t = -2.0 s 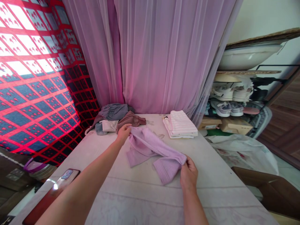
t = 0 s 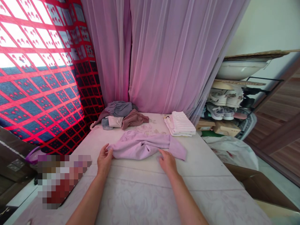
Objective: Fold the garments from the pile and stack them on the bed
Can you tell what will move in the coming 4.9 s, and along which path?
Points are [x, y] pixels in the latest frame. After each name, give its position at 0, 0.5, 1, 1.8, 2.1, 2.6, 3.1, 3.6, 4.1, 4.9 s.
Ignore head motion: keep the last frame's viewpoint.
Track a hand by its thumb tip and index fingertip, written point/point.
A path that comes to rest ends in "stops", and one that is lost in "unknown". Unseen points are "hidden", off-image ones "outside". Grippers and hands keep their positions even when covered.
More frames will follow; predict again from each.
lilac ribbed pants: [144, 144] [142, 141] [149, 146] [151, 145] [152, 145] [153, 147] [153, 147] [154, 147] [153, 148] [147, 152]
left hand: [113, 148]/[110, 144] [113, 151]/[114, 147] [118, 152]/[118, 151] [118, 154]/[119, 149] [118, 154]/[119, 149] [118, 153]/[119, 149] [118, 154]/[119, 149] [118, 154]/[119, 149] [117, 153]/[119, 149] [99, 158]/[103, 154]
right hand: [162, 156]/[158, 149] [170, 139]/[169, 137] [181, 148]/[181, 148] [185, 167]/[186, 169] [188, 168]/[188, 165] [191, 168]/[190, 166] [191, 168]/[191, 166] [192, 168]/[191, 165] [191, 167]/[191, 165] [206, 167]/[199, 163]

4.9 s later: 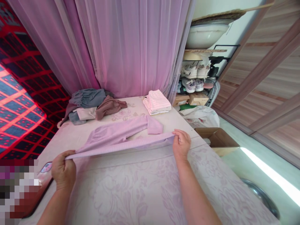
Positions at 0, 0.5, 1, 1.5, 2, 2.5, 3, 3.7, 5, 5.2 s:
lilac ribbed pants: [123, 137] [123, 147] [125, 146] [122, 143] [123, 145] [123, 146] [123, 131] [125, 129] [129, 148] [130, 148]
left hand: [69, 158]/[75, 152] [81, 161]/[87, 160] [96, 136]/[91, 137] [86, 131]/[81, 131] [93, 145]/[89, 140] [86, 157]/[80, 151] [82, 142]/[80, 140] [91, 145]/[99, 138] [123, 146]/[124, 147] [129, 143]/[132, 139]
right hand: [177, 136]/[171, 135] [182, 145]/[176, 146] [156, 131]/[156, 129] [166, 113]/[166, 112] [165, 134]/[162, 134] [172, 146]/[173, 146] [167, 128]/[165, 127] [167, 120]/[166, 121] [170, 127]/[173, 126] [166, 126]/[170, 125]

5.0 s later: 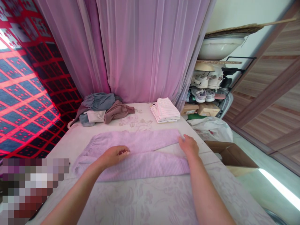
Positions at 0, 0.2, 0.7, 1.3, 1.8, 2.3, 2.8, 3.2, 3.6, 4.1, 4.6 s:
lilac ribbed pants: [134, 155] [135, 156] [135, 155] [130, 156] [131, 155] [128, 156] [125, 157] [121, 159] [121, 158] [127, 158] [130, 155]
left hand: [129, 154]/[130, 154] [135, 151]/[138, 146] [119, 139]/[119, 135] [98, 131]/[96, 135] [101, 134]/[101, 131] [113, 146]/[114, 140] [113, 147]/[116, 145] [112, 148]/[116, 146] [114, 150]/[111, 140] stops
right hand: [179, 137]/[182, 137] [174, 136]/[179, 135] [176, 133]/[177, 127] [161, 137]/[163, 132] [158, 136]/[159, 130] [134, 133]/[134, 131] [123, 131]/[123, 130] [107, 133]/[110, 134] [111, 131]/[110, 131] [141, 140]/[140, 134] [172, 131]/[174, 129]

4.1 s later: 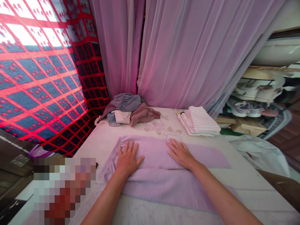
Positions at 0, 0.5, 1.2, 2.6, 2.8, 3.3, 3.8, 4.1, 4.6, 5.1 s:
lilac ribbed pants: [154, 169] [157, 166] [159, 167] [157, 166] [157, 167] [158, 167] [158, 167] [158, 166] [160, 167] [162, 170]
left hand: [143, 156]/[137, 144] [141, 154]/[137, 143] [141, 154]/[137, 143] [126, 138]/[123, 140] [124, 133]/[123, 135] [126, 132]/[124, 132] [144, 152]/[142, 141] [144, 152]/[142, 141] [130, 153]/[128, 147] [123, 191]/[123, 175]
right hand: [170, 151]/[168, 143] [211, 148]/[211, 145] [220, 149]/[223, 144] unknown

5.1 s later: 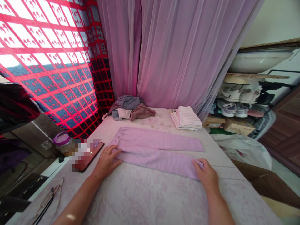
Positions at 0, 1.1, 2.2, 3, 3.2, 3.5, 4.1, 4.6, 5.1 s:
left hand: [121, 160]/[121, 151] [137, 157]/[139, 151] [147, 154]/[147, 157] [148, 151]/[147, 152] [151, 150]/[151, 147] [150, 155]/[152, 150] [147, 149]/[148, 152] stops
right hand: [194, 161]/[196, 161] [201, 161]/[200, 161] [201, 167]/[196, 160] [201, 166]/[197, 163] [201, 165]/[197, 162] [203, 165]/[199, 162] stops

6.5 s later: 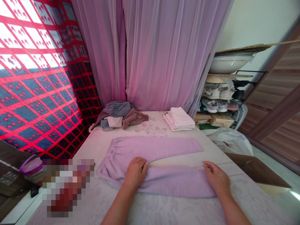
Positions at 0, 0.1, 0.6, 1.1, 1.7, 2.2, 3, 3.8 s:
lilac ribbed pants: [147, 161] [147, 161] [147, 161] [147, 161] [147, 161] [147, 161] [144, 165] [156, 151]
left hand: [147, 163]/[149, 165] [147, 163]/[149, 165] [147, 163]/[149, 165] [147, 163]/[149, 165] [147, 163]/[149, 165] [146, 161]/[148, 162] [101, 165]/[99, 165] [106, 152]/[106, 147]
right hand: [206, 166]/[203, 164] [207, 166]/[203, 164] [207, 166]/[203, 163] [207, 167]/[203, 163] [207, 167]/[203, 163] [207, 170]/[205, 165] [201, 174]/[204, 174] [214, 163]/[213, 163]

